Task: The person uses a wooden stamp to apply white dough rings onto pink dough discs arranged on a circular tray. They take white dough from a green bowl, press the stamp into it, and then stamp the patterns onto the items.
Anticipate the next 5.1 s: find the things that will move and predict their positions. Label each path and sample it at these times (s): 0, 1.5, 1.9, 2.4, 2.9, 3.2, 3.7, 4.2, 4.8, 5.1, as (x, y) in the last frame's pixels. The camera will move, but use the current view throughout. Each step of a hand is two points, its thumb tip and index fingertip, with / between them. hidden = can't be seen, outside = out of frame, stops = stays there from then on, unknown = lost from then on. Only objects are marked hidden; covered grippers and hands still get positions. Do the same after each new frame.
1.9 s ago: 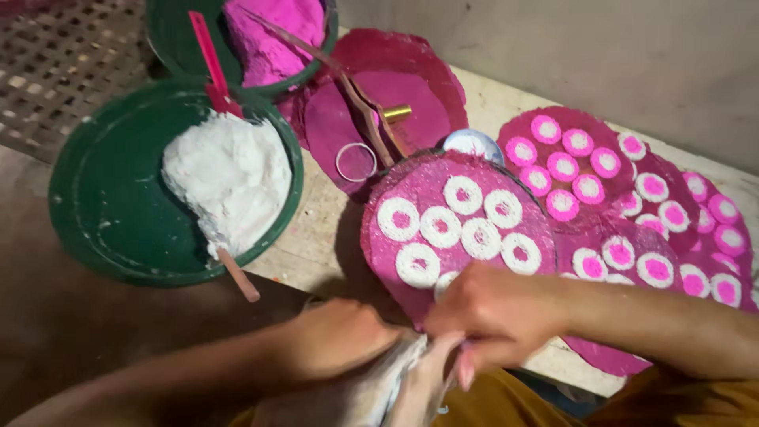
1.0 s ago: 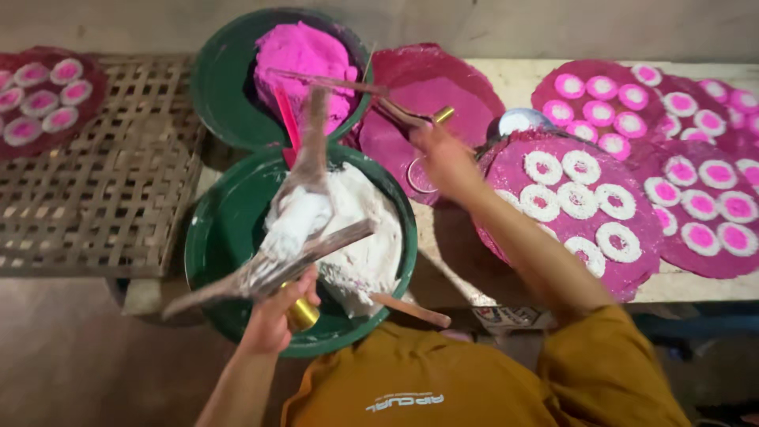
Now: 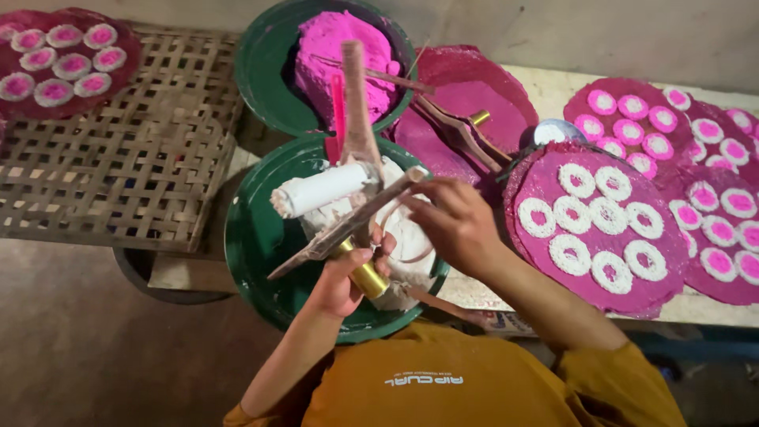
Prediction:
wooden press with white dough: (346, 213) (278, 215) (322, 200) (308, 195) (308, 197) (316, 200) (237, 241) (250, 242) stops
thin ring mold: (407, 234) (351, 218) (477, 154) (467, 192) (467, 192) (467, 192) hidden hidden hidden hidden
wooden stick with white dough: (445, 306) (445, 306) (445, 306) (445, 306) (445, 306) (445, 306) (412, 266) (351, 250) (360, 220) (406, 253)
white dough ring: (536, 217) (536, 217) (536, 217) (532, 219) (547, 233) (553, 190) hidden hidden hidden hidden
left hand: (367, 256)/(375, 241) (317, 250)/(318, 231) (354, 237)/(352, 217) (340, 232)/(336, 217) (337, 229)/(332, 215) (341, 229)/(338, 215) (276, 258)/(256, 238) (278, 250)/(259, 230) (283, 256)/(254, 237) (283, 257)/(254, 238)
right hand: (413, 217)/(405, 199) (381, 201)/(362, 185) (504, 158)/(509, 143) (545, 223)/(554, 189) (568, 228)/(567, 218) (585, 180)/(575, 168) (416, 272)/(430, 259) (396, 239)/(369, 237) (381, 229)/(367, 225) (423, 252)/(399, 255)

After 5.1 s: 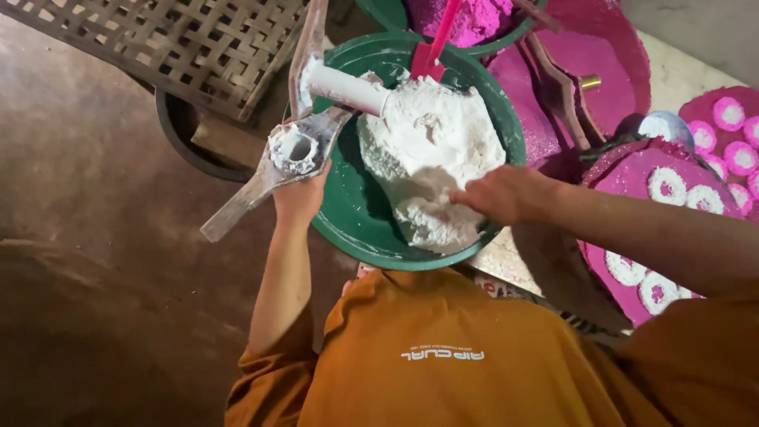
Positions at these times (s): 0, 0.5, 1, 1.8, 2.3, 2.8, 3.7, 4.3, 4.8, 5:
wooden press with white dough: (299, 133) (376, 164) (441, 180) (389, 149) (394, 144) (376, 109) (343, 51) (626, 238) (688, 308) (728, 296)
thin ring mold: (548, 154) (548, 154) (548, 154) (548, 154) (548, 154) (548, 154) (548, 154) (548, 154) (548, 154) (561, 165)
wooden stick with white dough: (453, 197) (496, 184) (571, 191) (477, 180) (474, 171) (482, 152) (408, 166) (485, 185) (550, 201) (550, 201)
left hand: (329, 158)/(303, 125) (398, 164)/(372, 127) (462, 219)/(457, 162) (412, 176)/(405, 133) (412, 160)/(397, 104) (399, 125)/(379, 78) (369, 75)/(312, 6) (535, 261)/(553, 218) (661, 322)/(654, 300) (693, 303)/(701, 276)
right hand: (479, 202)/(450, 197) (563, 194)/(537, 189) (506, 220)/(493, 196) (582, 228)/(554, 204) (568, 212)/(550, 191) (563, 191)/(539, 153) (455, 198)/(442, 169) outside outside outside/(727, 301)

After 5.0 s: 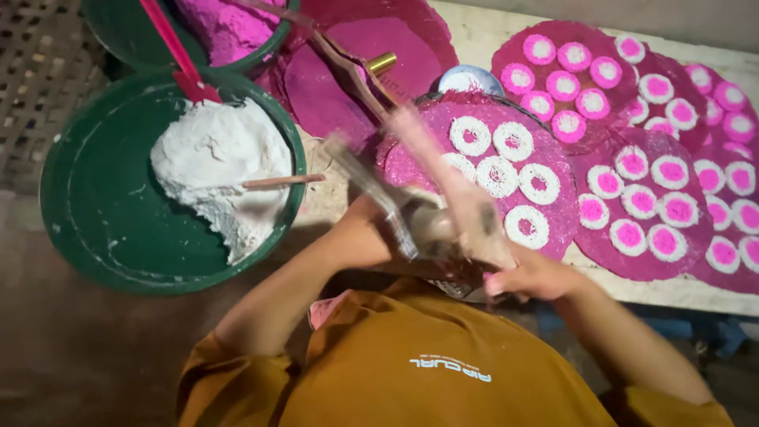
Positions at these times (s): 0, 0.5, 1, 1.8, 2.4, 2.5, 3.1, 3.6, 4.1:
wooden press with white dough: (439, 219) (609, 208) (614, 213) (553, 196) (455, 196) (468, 187) (444, 145) (461, 143) (454, 157)
thin ring mold: (293, 153) (339, 163) (411, 177) (419, 159) stops
left hand: (415, 236)/(420, 209) (337, 186)/(335, 180) (389, 210)/(400, 199) (383, 185)/(374, 149) (361, 101)/(426, 78) (381, 106)/(434, 78) (348, 99)/(364, 87) (377, 89)/(394, 86) (371, 105)/(395, 92)
right hand: (482, 284)/(457, 224) (589, 283)/(588, 226) (586, 287)/(575, 238) (529, 261)/(531, 213) (525, 208)/(471, 238) (535, 193)/(486, 232) (490, 153)/(487, 203) (503, 153)/(508, 186) (503, 171)/(505, 209)

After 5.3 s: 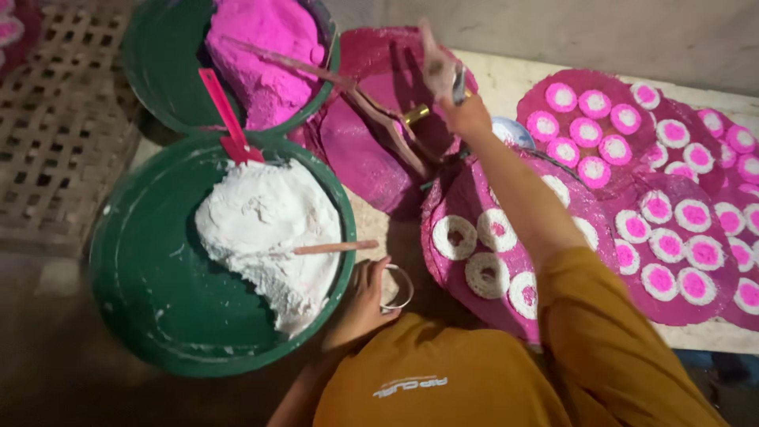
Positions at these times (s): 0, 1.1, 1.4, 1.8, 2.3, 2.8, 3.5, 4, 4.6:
wooden press with white dough: (442, 74) (429, 84) stops
wooden press with pink dough: (389, 128) (514, 211) (521, 206) (524, 210) (557, 204) (549, 195) (584, 169) outside outside
thin ring mold: (393, 287) hidden hidden (358, 273) stops
left hand: (399, 309)/(386, 255) (435, 128)/(451, 130) (449, 130)/(454, 153) (454, 136)/(455, 157) (492, 129)/(493, 149) (485, 126)/(484, 146) (486, 225)/(493, 189) (567, 421)/(570, 375) outside/(211, 394)
right hand: (439, 96)/(459, 99) (548, 221)/(543, 263) (548, 218)/(540, 238) (546, 220)/(532, 234) (588, 214)/(582, 240) (574, 211)/(568, 224) (600, 203)/(584, 224) outside/(613, 369) outside/(349, 400)

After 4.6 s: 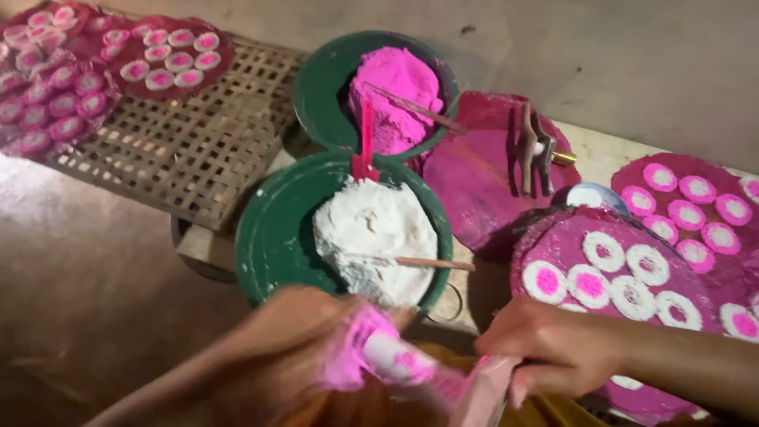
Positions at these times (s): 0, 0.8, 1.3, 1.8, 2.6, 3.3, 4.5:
wooden press with pink dough: (397, 356) (314, 232) (298, 240) (300, 237) (297, 232) (307, 239) (245, 232)
wooden stick with pink dough: (415, 108) (415, 108) (415, 108) (415, 108) (415, 108) (415, 108) (377, 98)
left hand: (370, 368)/(379, 347) (298, 268)/(306, 265) (288, 275)/(295, 271) (290, 273)/(295, 271) (289, 267)/(294, 263) (298, 274)/(304, 271) (269, 255)/(266, 244)
right hand: (513, 392)/(516, 364) (335, 218)/(319, 215) (363, 190)/(363, 177) (394, 159)/(398, 155) (393, 151)/(383, 149) (353, 208)/(324, 213) (385, 92)/(383, 73)

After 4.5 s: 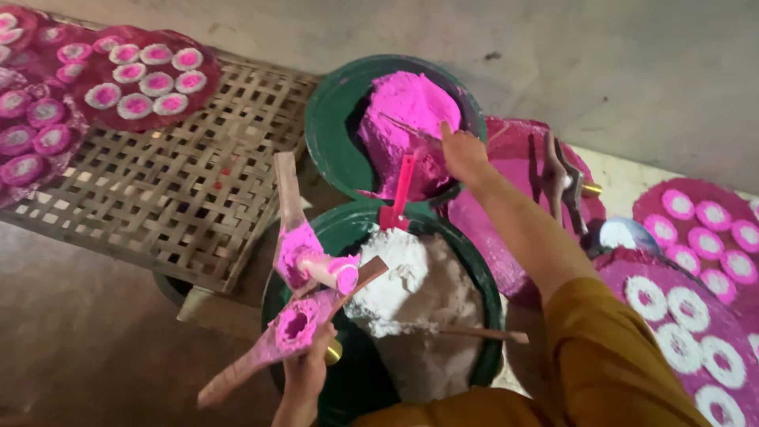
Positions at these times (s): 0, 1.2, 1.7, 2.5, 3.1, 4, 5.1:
wooden press with pink dough: (302, 302) (285, 292) (377, 306) (368, 300) (384, 297) (394, 287) (343, 261)
wooden stick with pink dough: (421, 133) (408, 162) (464, 282) (482, 343) (525, 352) (531, 319) (482, 285)
left hand: (329, 329)/(325, 316) (313, 308)/(297, 289) (392, 312)/(380, 267) (380, 315)/(369, 272) (403, 321)/(397, 296) (408, 297)/(395, 254) (376, 273)/(366, 246)
right hand: (448, 141)/(447, 120) (435, 172)/(427, 172) (488, 283)/(469, 267) (471, 356)/(439, 325) (508, 364)/(473, 337) (502, 341)/(466, 306) (489, 313)/(484, 268)

